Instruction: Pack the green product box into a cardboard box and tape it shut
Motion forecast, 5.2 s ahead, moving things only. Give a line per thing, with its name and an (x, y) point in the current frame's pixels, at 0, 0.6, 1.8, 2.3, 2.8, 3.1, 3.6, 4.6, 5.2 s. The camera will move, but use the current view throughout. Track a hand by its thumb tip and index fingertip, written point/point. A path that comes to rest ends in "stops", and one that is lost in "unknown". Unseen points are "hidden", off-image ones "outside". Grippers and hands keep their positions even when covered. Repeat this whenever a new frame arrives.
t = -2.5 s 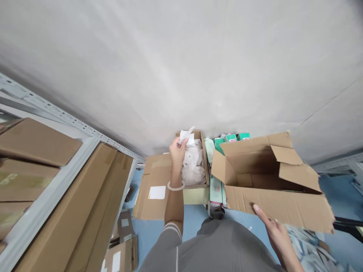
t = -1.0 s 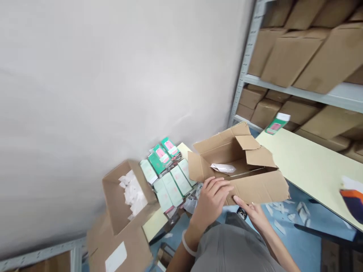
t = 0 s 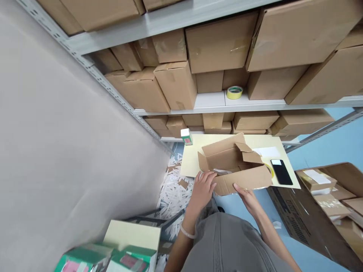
brown cardboard box with white label: (233, 165) (222, 145) (220, 148) (220, 148) (224, 151) (221, 155) (222, 153) (221, 149) (222, 148)
green product box: (187, 137) (187, 137) (187, 137) (187, 137) (187, 137) (185, 137) (186, 134) (215, 145) (221, 146)
small white packet: (221, 172) (213, 142) stops
left hand: (215, 183)/(218, 175) (212, 154)/(210, 147) (217, 156)/(209, 147) stops
right hand: (234, 185)/(231, 185) (223, 159)/(222, 164) (232, 158)/(232, 149) (232, 157)/(232, 149) (194, 137)/(191, 126) (184, 139)/(179, 128) (189, 134)/(185, 127) (222, 147)/(215, 138) (230, 142)/(225, 135)

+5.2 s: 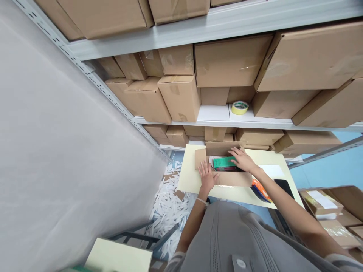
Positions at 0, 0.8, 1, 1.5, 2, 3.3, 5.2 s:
orange and blue tape dispenser: (260, 190) (260, 190) (260, 190) (260, 190) (260, 190) (260, 190) (267, 160)
left hand: (217, 174)/(210, 163) (212, 170)/(201, 160) (213, 169)/(199, 160) (205, 174)/(210, 158) (211, 172)/(211, 160) (208, 165)/(203, 157) (225, 165)/(224, 155)
right hand: (233, 160)/(229, 152) (240, 166)/(239, 157) (240, 166)/(239, 157) (250, 170)/(239, 158) (251, 170)/(245, 154) (230, 148)/(229, 137) (276, 156)/(270, 167)

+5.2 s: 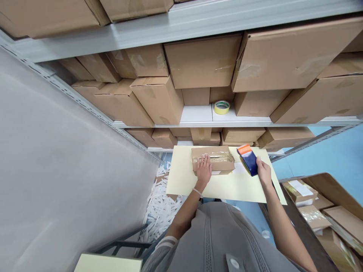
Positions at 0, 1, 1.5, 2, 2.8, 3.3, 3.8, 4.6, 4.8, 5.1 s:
orange and blue tape dispenser: (248, 159) (221, 154) (224, 154) (223, 153) (212, 153) (199, 157) (197, 159) (202, 157) (204, 156) (244, 148)
left hand: (211, 166)/(209, 156) (210, 153)/(214, 153) unknown
right hand: (256, 155)/(252, 165) (221, 143)/(225, 150) (223, 142)/(228, 151) (223, 142)/(228, 150) (214, 143)/(219, 150) (203, 147)/(209, 151) (200, 149)/(206, 152) (203, 148)/(210, 152) (205, 147)/(213, 151) (243, 139)/(251, 144)

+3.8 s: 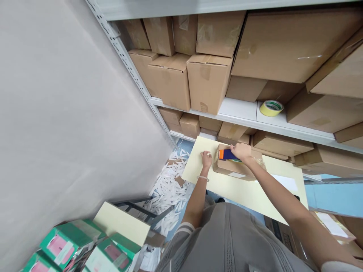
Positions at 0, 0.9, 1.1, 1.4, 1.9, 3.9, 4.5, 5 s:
brown cardboard box with white label: (238, 164) (238, 163) (239, 164) (239, 162) (238, 162) (221, 159) stops
orange and blue tape dispenser: (230, 155) (235, 155) (238, 155) (286, 160) (287, 167) hidden (247, 180) (254, 183)
left hand: (212, 154)/(212, 151) (222, 146)/(220, 143) (223, 146)/(219, 143) (223, 147)/(220, 143) (222, 147)/(220, 144) (228, 174)/(233, 160) (238, 185)/(246, 176) (242, 183)/(245, 174)
right hand: (232, 146)/(236, 151) (236, 146)/(240, 152) (239, 145)/(244, 152) (287, 150)/(294, 158) (289, 159)/(294, 165) unknown

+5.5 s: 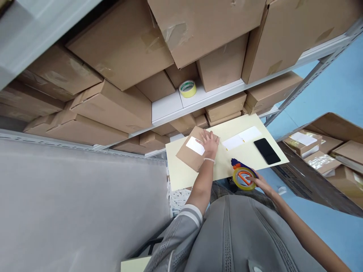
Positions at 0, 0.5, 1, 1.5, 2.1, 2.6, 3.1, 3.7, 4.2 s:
brown cardboard box with white label: (197, 149) (197, 151) (193, 152) (191, 146) (190, 146) (190, 146) (190, 145) (187, 143) (187, 142)
orange and blue tape dispenser: (224, 160) (225, 167) (220, 163) (225, 151) (223, 161) (221, 156) (222, 162) (227, 175) (242, 148)
left hand: (219, 138)/(211, 131) (212, 132)/(203, 130) (207, 179)/(210, 158) (211, 160)/(206, 144) (213, 157)/(205, 143) unknown

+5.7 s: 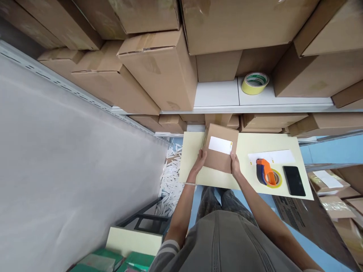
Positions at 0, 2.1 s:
brown cardboard box with white label: (220, 148) (212, 163)
right hand: (231, 153)/(228, 152) (239, 172)/(235, 176)

